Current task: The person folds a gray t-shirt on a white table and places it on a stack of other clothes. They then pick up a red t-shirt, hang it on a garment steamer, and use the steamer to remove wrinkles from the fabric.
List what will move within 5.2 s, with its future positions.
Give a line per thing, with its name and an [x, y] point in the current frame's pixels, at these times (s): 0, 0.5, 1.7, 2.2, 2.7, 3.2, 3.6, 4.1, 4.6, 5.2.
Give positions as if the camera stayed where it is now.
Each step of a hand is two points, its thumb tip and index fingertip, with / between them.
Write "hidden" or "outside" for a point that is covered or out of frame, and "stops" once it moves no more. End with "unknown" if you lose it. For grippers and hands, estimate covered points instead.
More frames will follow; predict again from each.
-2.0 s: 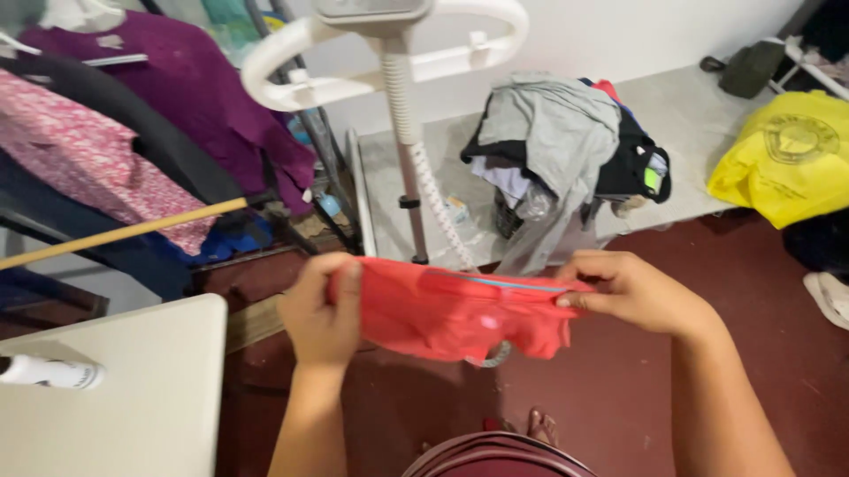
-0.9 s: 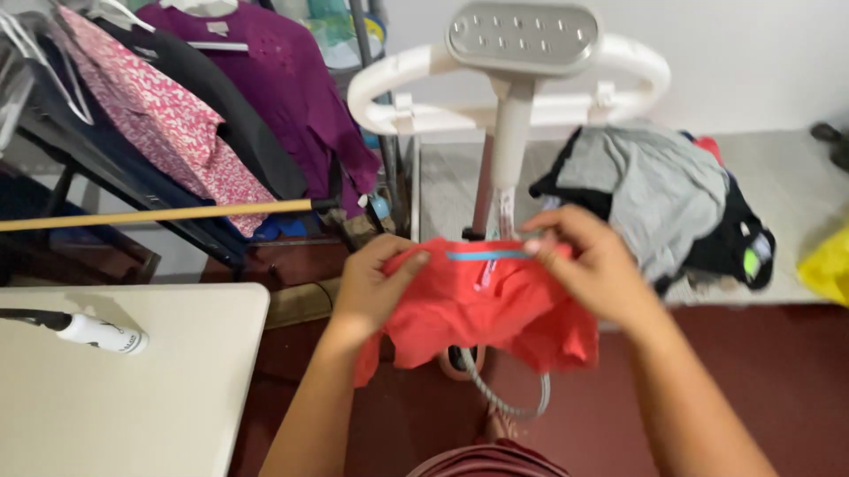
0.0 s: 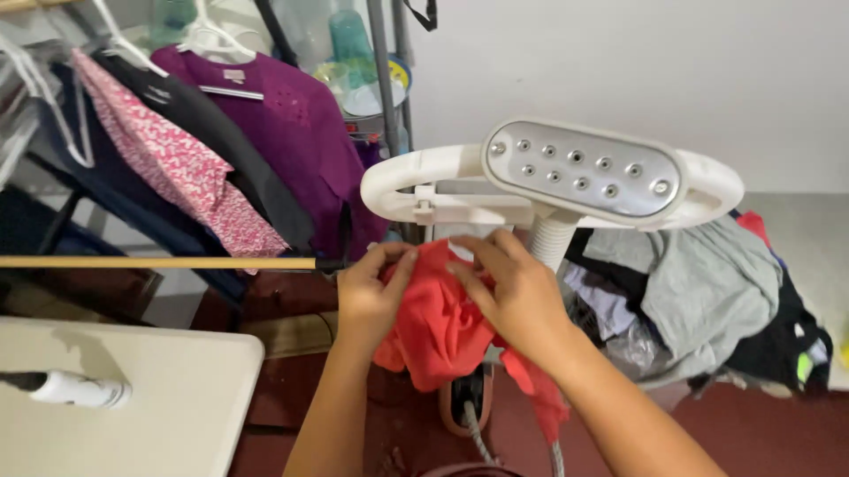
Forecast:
red long-sleeved shirt: [440, 322] [421, 310] [429, 304] [432, 294] [427, 300] [403, 274] [440, 347] [457, 339] [465, 307] [467, 309]
left hand: [410, 252]/[409, 247] [397, 238]/[397, 229] [403, 230]/[394, 229] [400, 231]/[407, 230] [394, 231]/[410, 224] [440, 333]/[431, 285] [463, 315]/[451, 295] [495, 294]/[491, 284] [489, 355]/[475, 340] [438, 310]/[432, 291]
right hand: [454, 271]/[455, 243] [409, 223]/[426, 189] [403, 206]/[415, 193] [405, 204]/[418, 190] [406, 218]/[418, 190] [452, 304]/[459, 284] [557, 331]/[555, 323] [509, 304]/[503, 285] [591, 281]/[584, 279] [595, 282]/[586, 281]

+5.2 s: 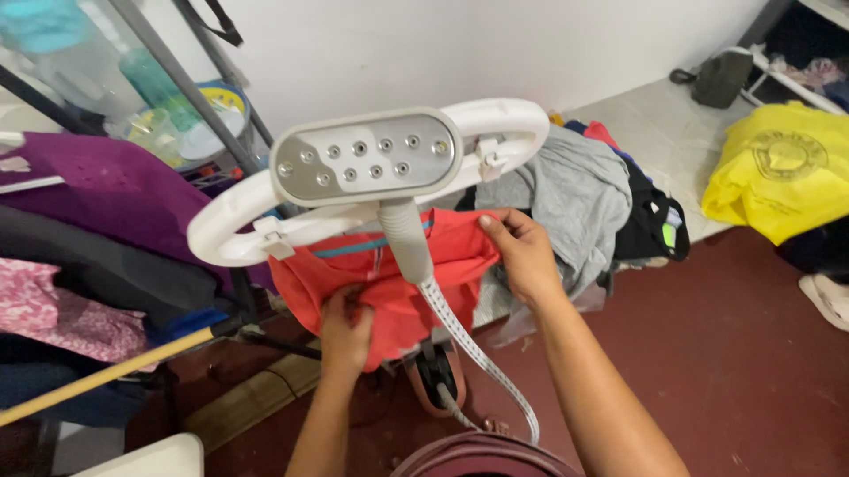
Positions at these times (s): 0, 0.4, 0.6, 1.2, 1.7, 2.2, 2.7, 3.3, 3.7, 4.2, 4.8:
red long-sleeved shirt: [391, 291] [388, 271] [368, 280] [367, 275] [355, 275] [359, 261] [332, 291] [332, 291] [332, 291] [332, 291] [433, 259]
white garment steamer head: [366, 159] [366, 159] [366, 159] [366, 159] [366, 159] [366, 159] [366, 159] [371, 74] [341, 129] [420, 245] [379, 366]
left hand: [365, 304]/[354, 288] [468, 322]/[469, 299] [504, 235]/[508, 212] [504, 171]/[481, 122] [504, 152]/[489, 134] [503, 154]/[483, 121] [449, 258]/[470, 238] [332, 207]/[302, 142] [313, 206]/[301, 153] [346, 235]/[339, 175] [356, 332]/[358, 318]
right hand: [487, 221]/[480, 223] [515, 190]/[508, 189] [511, 195]/[504, 183] [505, 177]/[501, 176] [501, 183]/[500, 183] [512, 155]/[511, 150] [469, 227]/[479, 191] [399, 192]/[458, 134] [398, 156]/[428, 122] [487, 216]/[525, 172] [421, 395]/[435, 350]

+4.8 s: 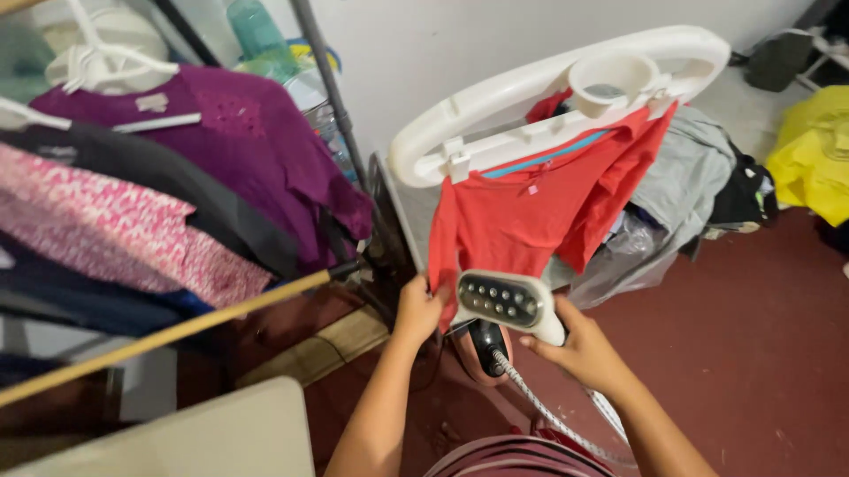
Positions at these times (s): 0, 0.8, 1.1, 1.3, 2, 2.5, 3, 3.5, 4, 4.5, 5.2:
red long-sleeved shirt: [537, 212] [518, 191] [527, 191] [532, 196] [505, 203] [516, 206] [495, 191] [509, 184] [500, 209] [475, 225] [477, 233]
white garment steamer head: [507, 302] [482, 442] [474, 392] [488, 279] [451, 442] [445, 246] [469, 422] [550, 316] [521, 327] [477, 308] [475, 327]
left hand: [447, 283]/[446, 271] [502, 437]/[482, 410] [517, 461]/[503, 443] [533, 473]/[519, 453] [465, 450]/[456, 443] outside/[481, 476] [458, 446]/[450, 437] [339, 382]/[354, 352] [461, 259]/[449, 255] [455, 300]/[451, 292] [500, 387]/[500, 378]
right hand: [523, 344]/[535, 302] [535, 453]/[527, 428] [517, 401]/[513, 378] [501, 305]/[514, 288] [493, 459]/[512, 450] [465, 275]/[484, 263] [508, 428]/[515, 398] [578, 355]/[585, 359] [568, 389]/[560, 370] [522, 381]/[524, 373] [509, 366]/[518, 349]

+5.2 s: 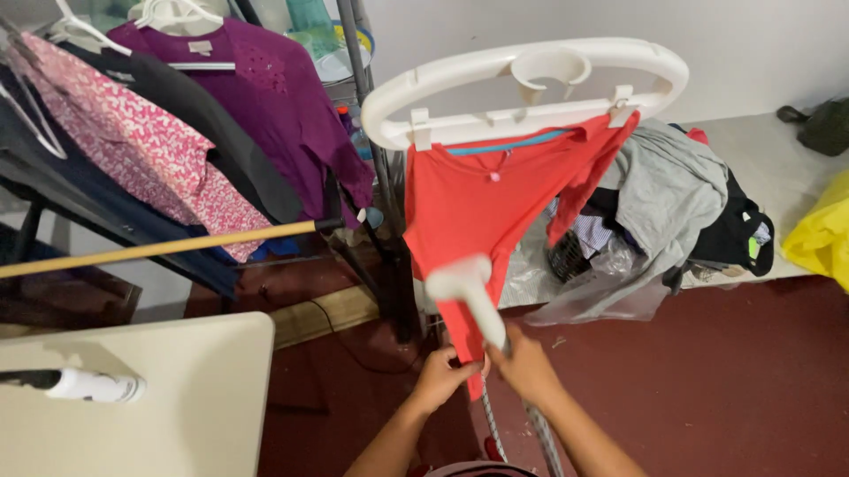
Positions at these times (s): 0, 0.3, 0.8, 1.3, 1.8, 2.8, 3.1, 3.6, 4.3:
red long-sleeved shirt: [484, 212] [495, 212] [497, 223] [491, 222] [508, 216] [503, 204] [500, 207] [482, 216] [478, 224]
white garment steamer head: [459, 281] [482, 327] [520, 185] [473, 328] [521, 181] [535, 266] [514, 294] [491, 284] [470, 318]
left hand: [476, 366]/[479, 358] [490, 375]/[492, 364] [504, 403]/[505, 389] [473, 368]/[474, 362] [479, 380]/[479, 369] [368, 279]/[411, 263] [485, 340]/[493, 329] [450, 338]/[459, 336] [485, 361]/[489, 354]
right hand: [488, 341]/[501, 329] [519, 390]/[531, 386] [538, 256]/[550, 253] [503, 381]/[515, 380] [533, 244]/[546, 248] [558, 341]/[558, 336] [542, 368]/[543, 353] [524, 352]/[529, 334] [508, 371]/[516, 366]

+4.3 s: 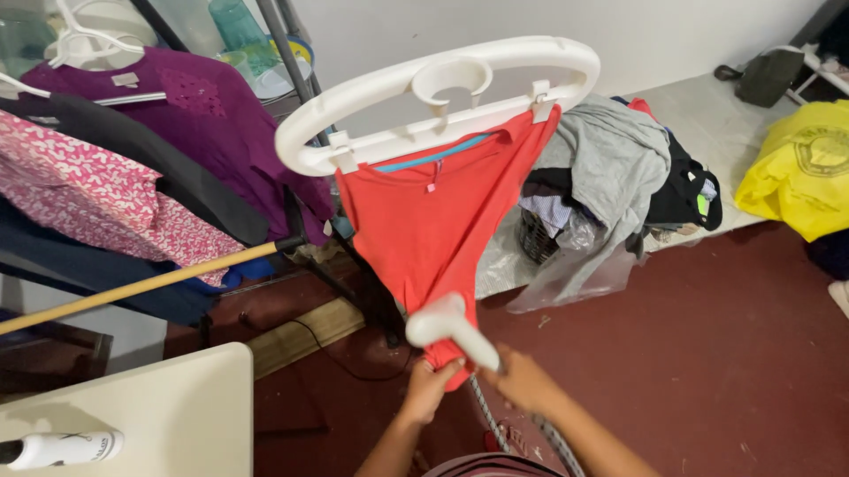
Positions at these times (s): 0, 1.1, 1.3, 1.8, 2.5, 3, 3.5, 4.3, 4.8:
red long-sleeved shirt: [431, 228] [437, 218] [440, 215] [438, 222] [437, 211] [445, 209] [450, 219] [472, 192] [466, 192]
white garment steamer head: [438, 322] [446, 324] [446, 318] [464, 198] [445, 311] [507, 269] [556, 264] [564, 248] [540, 250]
left hand: [460, 361]/[464, 353] [462, 357]/[465, 350] [461, 360]/[463, 353] [469, 374]/[469, 364] [414, 320]/[418, 322] [474, 302]/[493, 297] [522, 179]/[522, 176] [518, 225]/[527, 220] [517, 261]/[513, 242]
right hand: [482, 368]/[490, 361] [488, 366]/[498, 364] [491, 358]/[498, 355] [494, 254]/[499, 251] [485, 370]/[493, 365] [544, 335]/[544, 319] [602, 320]/[593, 302] [606, 305]/[596, 286] [581, 318]/[578, 305]

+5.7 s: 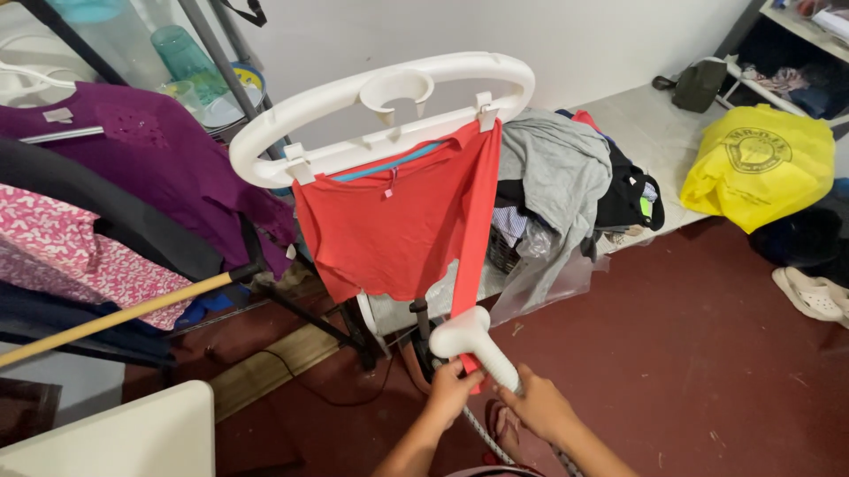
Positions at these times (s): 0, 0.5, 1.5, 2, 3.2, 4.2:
red long-sleeved shirt: [391, 228] [392, 218] [374, 237] [374, 237] [374, 237] [400, 207]
white garment steamer head: [462, 334] [475, 158] [456, 242] [449, 23] [304, 40] [399, 86]
left hand: [482, 371]/[484, 362] [487, 392]/[483, 390] [383, 305]/[381, 286] [347, 206]/[327, 169] [319, 158]/[316, 101] [334, 211]/[301, 206]
right hand: [497, 388]/[514, 384] [498, 220]/[517, 222] [493, 309]/[496, 286] [434, 119]/[432, 109] [358, 141]/[356, 86] [348, 230]/[330, 210]

